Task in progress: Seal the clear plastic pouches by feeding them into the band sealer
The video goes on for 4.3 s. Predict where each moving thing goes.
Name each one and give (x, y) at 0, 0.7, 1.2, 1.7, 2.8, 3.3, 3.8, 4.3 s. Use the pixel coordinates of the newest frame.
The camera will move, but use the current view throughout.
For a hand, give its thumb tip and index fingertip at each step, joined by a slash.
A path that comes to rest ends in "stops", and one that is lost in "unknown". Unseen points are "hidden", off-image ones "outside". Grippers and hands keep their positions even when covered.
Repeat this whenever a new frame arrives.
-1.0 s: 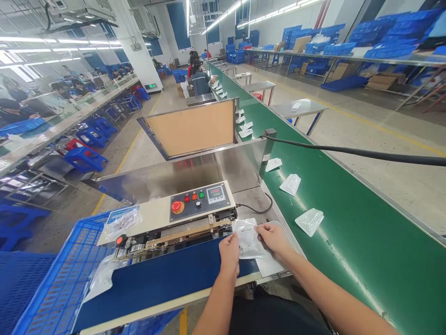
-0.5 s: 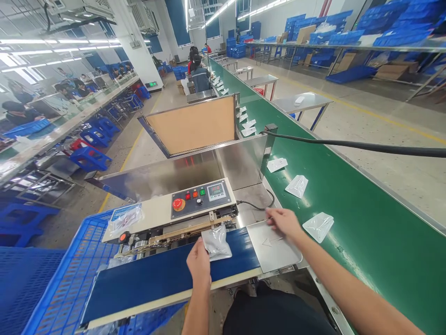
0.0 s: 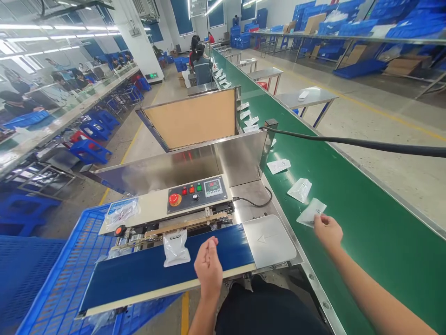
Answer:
clear plastic pouch: (311, 213) (250, 244) (216, 240) (91, 260) (91, 260) (91, 260) hidden hidden
clear plastic pouch: (300, 190) (300, 190) (300, 190) hidden (246, 231) (224, 233) (192, 236) (158, 245)
clear plastic pouch: (279, 167) (279, 167) (279, 167) (279, 167) (279, 167) (279, 167) (303, 206) (262, 194)
left hand: (211, 242)/(214, 239) (241, 227)/(244, 232) (213, 226)/(213, 228) (173, 257)/(175, 257) (238, 224)/(241, 231) (216, 226)/(218, 229) (196, 247)/(198, 247) (253, 214)/(257, 217)
right hand: (316, 212)/(316, 219) (255, 226)/(257, 232) (231, 221)/(234, 227) unknown

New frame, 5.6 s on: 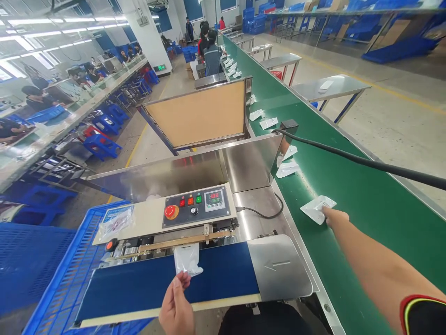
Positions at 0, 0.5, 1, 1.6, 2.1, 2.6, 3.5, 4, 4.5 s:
clear plastic pouch: (187, 260) (148, 269) (148, 269) (148, 269) hidden hidden hidden hidden hidden
clear plastic pouch: hidden (276, 222) (265, 268) (240, 253) (205, 258) (205, 258) (205, 258) hidden hidden
clear plastic pouch: (287, 168) (287, 168) (287, 168) (287, 168) (299, 197) (297, 197) (241, 257) (209, 258) (171, 263)
clear plastic pouch: (287, 153) (287, 153) (287, 153) (287, 153) (287, 153) (287, 153) (287, 153) (287, 153) (309, 202)
left hand: (178, 278)/(182, 274) (255, 239)/(254, 228) (255, 255)/(260, 257) (229, 243)/(231, 245) (183, 265)/(183, 261) (207, 270)/(209, 266) (232, 246)/(235, 255) (198, 252)/(198, 252) (189, 273)/(191, 271)

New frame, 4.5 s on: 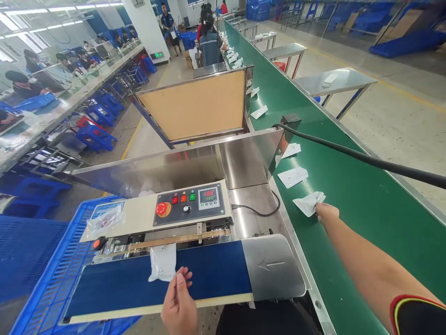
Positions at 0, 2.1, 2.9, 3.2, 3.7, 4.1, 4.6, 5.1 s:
clear plastic pouch: (308, 203) (42, 311) (42, 311) (42, 311) hidden hidden hidden hidden
clear plastic pouch: (293, 177) (298, 199) (244, 251) (233, 251) (194, 259) stops
clear plastic pouch: (291, 150) (291, 150) (291, 150) (291, 150) (291, 150) (281, 184) (264, 244) (235, 258)
left hand: (181, 274)/(183, 270) (187, 271)/(191, 265) (234, 245)/(238, 256) (222, 246)/(227, 253) (172, 267)/(171, 262) (170, 280)/(174, 276) (255, 244)/(259, 242) (226, 242)/(231, 252)
right hand: (316, 192)/(312, 199) (304, 195)/(303, 199) (255, 242)/(257, 250) (240, 240)/(243, 246) (286, 203)/(286, 209) unknown

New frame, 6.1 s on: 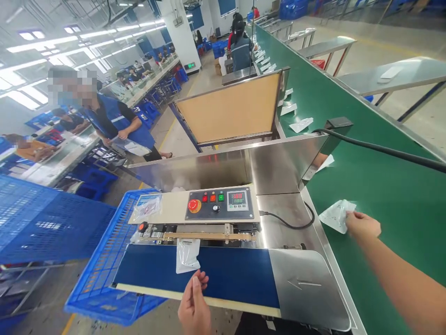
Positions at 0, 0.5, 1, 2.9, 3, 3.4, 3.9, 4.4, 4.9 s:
clear plastic pouch: (337, 215) (284, 308) (270, 321) hidden hidden hidden hidden hidden hidden
left hand: (196, 277)/(200, 273) (269, 261)/(276, 259) (261, 252)/(266, 267) unknown
right hand: (345, 209)/(344, 209) (301, 261)/(299, 258) (287, 257)/(287, 263) unknown

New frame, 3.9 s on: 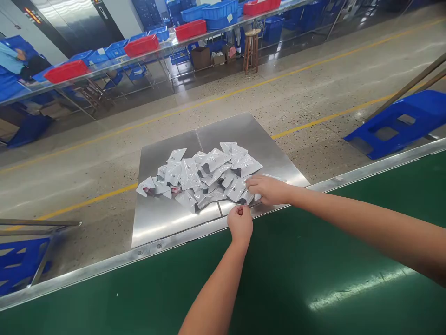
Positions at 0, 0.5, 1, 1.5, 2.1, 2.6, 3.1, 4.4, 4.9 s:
bunch of plastic pouches: (254, 189) (250, 181) (265, 166) (271, 141) (253, 165) (229, 270) outside hidden hidden
small bunch of plastic pouches: hidden hidden (213, 161) (219, 159) (209, 166) (202, 302) hidden hidden hidden
left hand: (245, 203)/(248, 211) (235, 196)/(237, 205) (222, 177)/(203, 165) (221, 170)/(214, 152) (209, 164)/(210, 173) (189, 332)/(200, 321) unknown
right hand: (258, 195)/(253, 196) (241, 194)/(234, 193) (251, 174)/(242, 171) (242, 161)/(235, 151) (245, 164)/(241, 159) unknown

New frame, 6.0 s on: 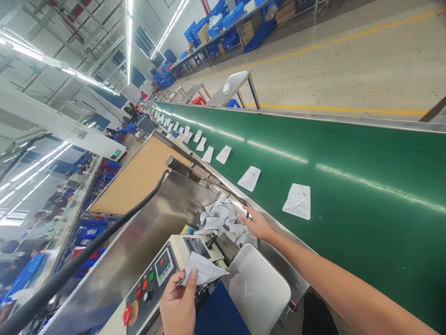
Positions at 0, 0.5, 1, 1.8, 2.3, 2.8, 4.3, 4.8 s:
clear plastic pouch: (202, 270) (242, 296) outside outside outside outside outside hidden
clear plastic pouch: (298, 201) (298, 201) (298, 201) (298, 201) (298, 201) (298, 201) hidden (284, 271)
left hand: (194, 269)/(188, 273) (241, 307)/(222, 293) outside (212, 317)/(227, 318) (191, 327)/(209, 317) outside outside outside/(253, 317)
right hand: (240, 215)/(241, 206) outside unknown

